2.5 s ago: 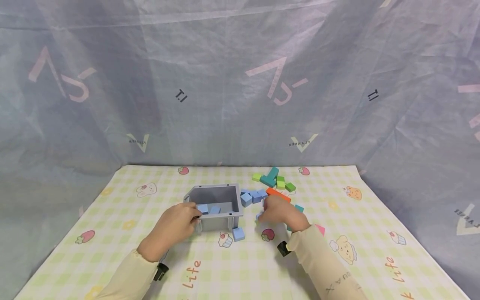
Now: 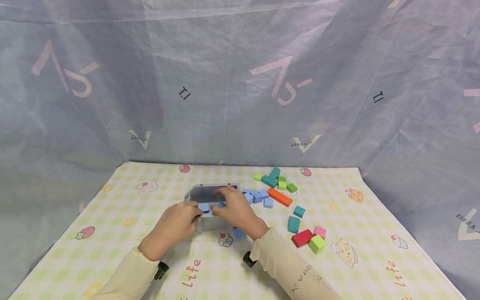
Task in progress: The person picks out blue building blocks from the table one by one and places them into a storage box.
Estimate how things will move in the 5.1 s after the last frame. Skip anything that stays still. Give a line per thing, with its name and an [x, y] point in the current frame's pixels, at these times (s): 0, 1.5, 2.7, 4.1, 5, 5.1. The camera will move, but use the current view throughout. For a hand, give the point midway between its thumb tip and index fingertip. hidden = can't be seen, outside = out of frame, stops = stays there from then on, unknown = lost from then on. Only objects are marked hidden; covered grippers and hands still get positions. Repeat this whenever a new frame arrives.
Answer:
small blue block: [268, 202] [268, 202] [268, 201] [251, 190] [228, 206] [228, 206]
right hand: [213, 200] [263, 188] [266, 203] [250, 190] [223, 209] [223, 209]

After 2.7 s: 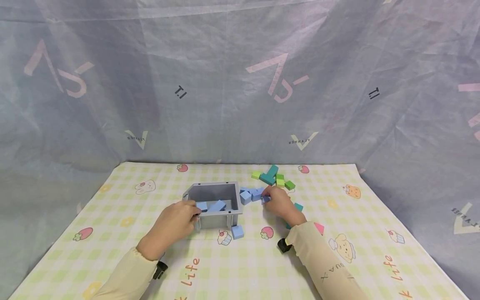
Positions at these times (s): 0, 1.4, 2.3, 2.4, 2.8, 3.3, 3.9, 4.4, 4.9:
small blue block: [266, 199] [249, 188] [226, 204] [226, 205] [228, 206] stops
right hand: [264, 201] [248, 188] [221, 207] [221, 208] [221, 209] [222, 208] [241, 189] [254, 186] [252, 197]

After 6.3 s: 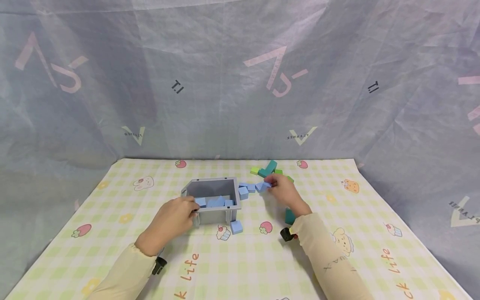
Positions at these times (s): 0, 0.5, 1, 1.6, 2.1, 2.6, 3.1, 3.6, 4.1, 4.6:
small blue block: [267, 184] [259, 175] [231, 190] [225, 200] stops
right hand: [267, 185] [259, 174] [229, 192] [227, 196] [231, 192] [245, 181] [249, 187] [241, 193] [240, 198] [242, 198]

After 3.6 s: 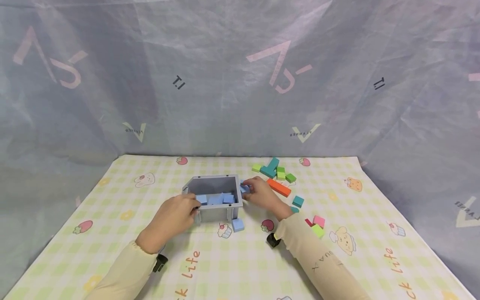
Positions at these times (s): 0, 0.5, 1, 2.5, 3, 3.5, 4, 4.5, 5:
blue cube: [245, 189] [244, 193] [245, 193] [233, 190] stops
right hand: [243, 191] [241, 196] [243, 196] [231, 191] [227, 194] [228, 194] [245, 192] [245, 225] [239, 230]

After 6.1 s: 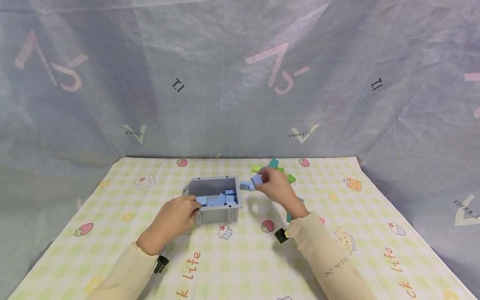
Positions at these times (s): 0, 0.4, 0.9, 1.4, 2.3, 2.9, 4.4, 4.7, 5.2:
blue square block: [257, 180] [226, 192] [223, 199] stops
small blue block: [262, 186] [262, 186] [262, 186] [261, 185] [261, 185] [260, 186] [258, 172] [240, 177] [228, 193]
right hand: [256, 182] [228, 192] [228, 193] [233, 188] [260, 186] [260, 188] [254, 175] [238, 179] [222, 196]

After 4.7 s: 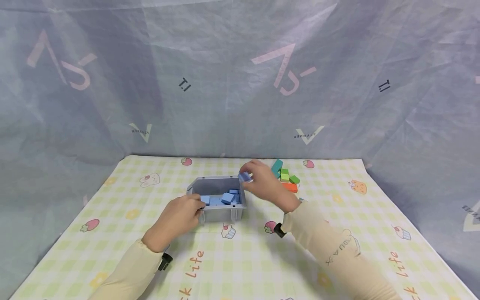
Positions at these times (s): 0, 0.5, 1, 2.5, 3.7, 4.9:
small blue block: [245, 178] [232, 192] [232, 194] [233, 194] [233, 194] hidden
small blue block: [257, 185] [257, 185] [257, 185] [254, 184] [266, 178] [224, 190]
right hand: [242, 179] [226, 195] [226, 195] [252, 186] [267, 177] [222, 191]

